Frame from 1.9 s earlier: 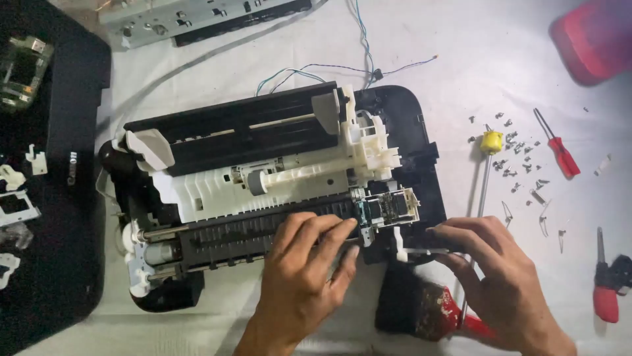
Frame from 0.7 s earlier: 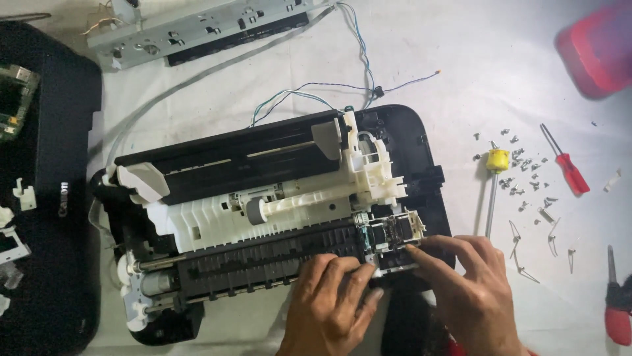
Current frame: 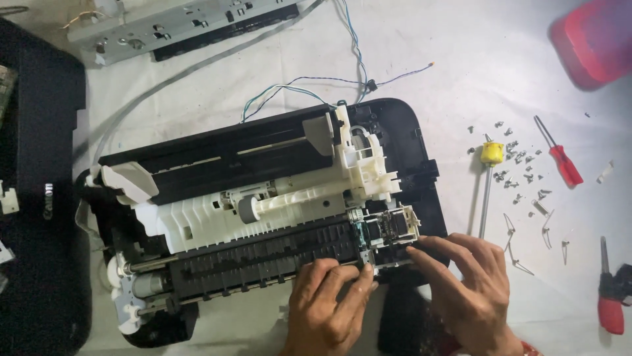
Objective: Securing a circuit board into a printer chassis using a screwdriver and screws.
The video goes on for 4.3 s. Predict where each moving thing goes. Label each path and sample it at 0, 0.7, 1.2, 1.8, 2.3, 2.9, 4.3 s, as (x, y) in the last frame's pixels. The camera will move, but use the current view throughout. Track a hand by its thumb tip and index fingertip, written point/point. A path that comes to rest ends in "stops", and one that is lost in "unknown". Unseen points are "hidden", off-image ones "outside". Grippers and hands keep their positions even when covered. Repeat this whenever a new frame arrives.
left hand: (373, 281)/(369, 265) (378, 281)/(369, 265) (374, 284)/(370, 263) (374, 285)/(369, 267) (376, 290)/(375, 274) (378, 281)/(373, 270) (387, 282)/(377, 275)
right hand: (420, 260)/(411, 249) (426, 259)/(437, 232) (413, 238)/(421, 234) (421, 230)/(432, 239) (421, 230)/(433, 239) (422, 229)/(433, 239) (422, 232)/(431, 234)

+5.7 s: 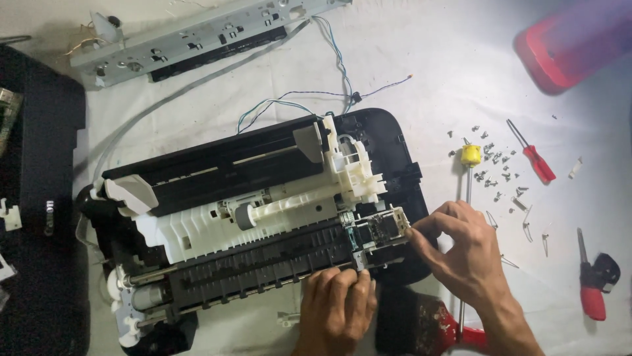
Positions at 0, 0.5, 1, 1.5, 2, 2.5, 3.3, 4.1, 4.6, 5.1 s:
left hand: (375, 285)/(366, 272) (377, 285)/(370, 271) (377, 279)/(368, 245) (378, 280)/(366, 247) (366, 279)/(360, 254) (374, 294)/(367, 273) (395, 297)/(392, 267) (400, 291)/(391, 256) (396, 294)/(393, 256) (401, 290)/(392, 253)
right hand: (410, 236)/(420, 238) (405, 239)/(418, 236) (413, 234)/(420, 227) (438, 234)/(439, 212) (420, 257)/(413, 240) (425, 253)/(416, 236) (418, 264)/(415, 237) (421, 254)/(414, 253) (422, 256)/(433, 237) (414, 252)/(424, 245)

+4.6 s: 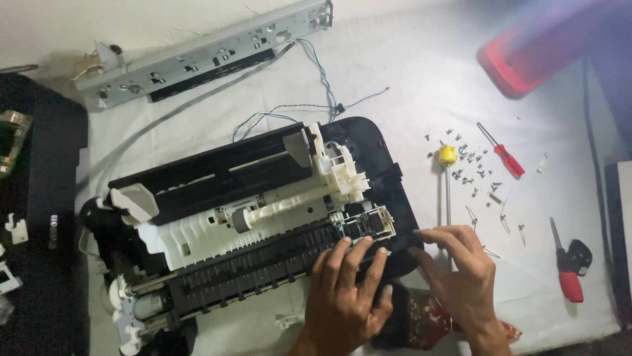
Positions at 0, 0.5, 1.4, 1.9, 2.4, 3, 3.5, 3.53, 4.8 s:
long white slotted plastic bracket: (290, 319) (290, 319) (290, 319) (290, 319) (290, 319) (290, 319) (290, 319) (290, 319) (372, 225)
left hand: (389, 286)/(384, 250) (394, 283)/(383, 248) (382, 286)/(375, 254) (382, 290)/(374, 258) (356, 280)/(352, 265) (323, 320)/(316, 301) outside/(218, 342) outside/(228, 339) (350, 243)/(343, 225)
right hand: (411, 251)/(420, 232) (404, 248)/(412, 240) (403, 256)/(395, 243) (404, 259)/(394, 250) (407, 263)/(425, 230) (407, 262)/(405, 235) (331, 282)/(325, 285) (323, 299)/(316, 296) (393, 223)/(391, 203)

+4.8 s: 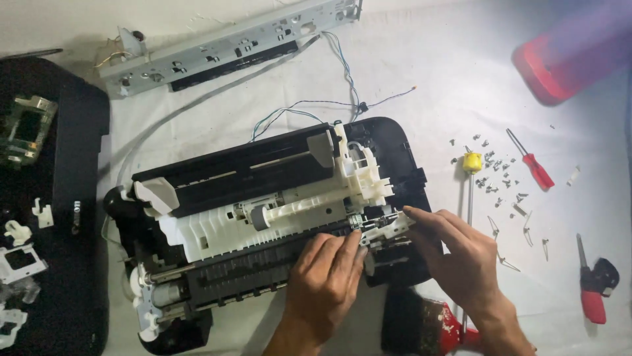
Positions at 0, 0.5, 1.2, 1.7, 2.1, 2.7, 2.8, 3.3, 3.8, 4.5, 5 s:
long white slotted plastic bracket: (386, 231) (380, 227) (383, 253) (380, 247) (403, 275) (382, 278) (386, 265) (393, 218) (389, 211) (394, 209) (397, 207)
left hand: (362, 249)/(357, 230) (351, 245)/(351, 222) (370, 260)/(358, 226) (383, 279)/(380, 248) (402, 303)/(403, 275) (400, 280)/(399, 269) (392, 280)/(391, 253) (357, 247)/(356, 229) (359, 248)/(361, 225) (377, 247)/(375, 212) (380, 214)/(377, 231)
right hand: (407, 230)/(407, 210) (400, 226)/(399, 205) (397, 279)/(412, 276) (417, 252)/(421, 241) (414, 229)/(405, 250) (406, 281)/(407, 260) (413, 271)/(416, 249) (424, 214)/(421, 202) (419, 209)/(416, 195) (417, 207)/(418, 201) (417, 211)/(419, 201)

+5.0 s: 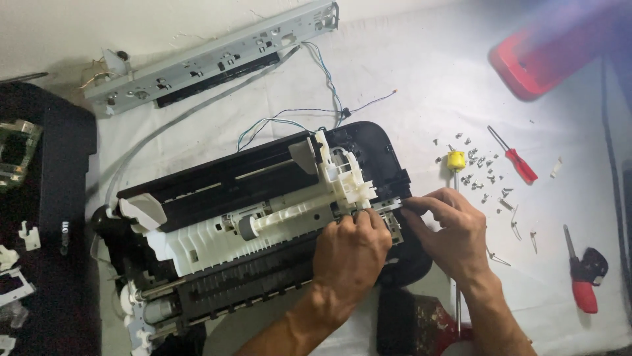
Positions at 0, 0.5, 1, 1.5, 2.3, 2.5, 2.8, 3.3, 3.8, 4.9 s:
long white slotted plastic bracket: (383, 208) (385, 206) (382, 206) (382, 207) (370, 214) (366, 215) (365, 216) (373, 214) stops
left hand: (367, 216)/(365, 233) (376, 215)/(368, 232) (375, 219)/(370, 233) (376, 218)/(367, 227) (349, 247)/(354, 218) (352, 246)/(358, 218) (360, 251)/(359, 216) (358, 250)/(362, 217) (363, 251)/(358, 218) (371, 247)/(365, 223)
right hand: (404, 211)/(405, 201) (403, 208)/(406, 199) (402, 205)/(406, 206) (412, 200)/(415, 194) (396, 208)/(385, 207) (386, 220)/(374, 216) (389, 223)/(370, 213) (400, 218)/(384, 214) (544, 259)/(536, 252) (523, 287)/(526, 269)

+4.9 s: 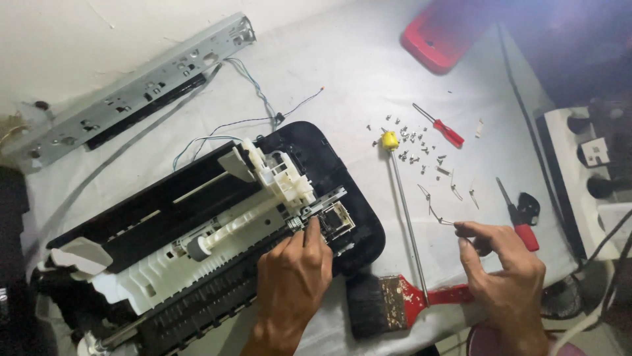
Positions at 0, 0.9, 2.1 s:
long screwdriver with yellow handle: (407, 218) (407, 216) (422, 226)
left hand: (322, 238)/(311, 216) (425, 263)/(432, 254) (443, 251)/(435, 254)
right hand: (463, 241)/(461, 224) (472, 168)/(474, 158) (460, 130)/(466, 118)

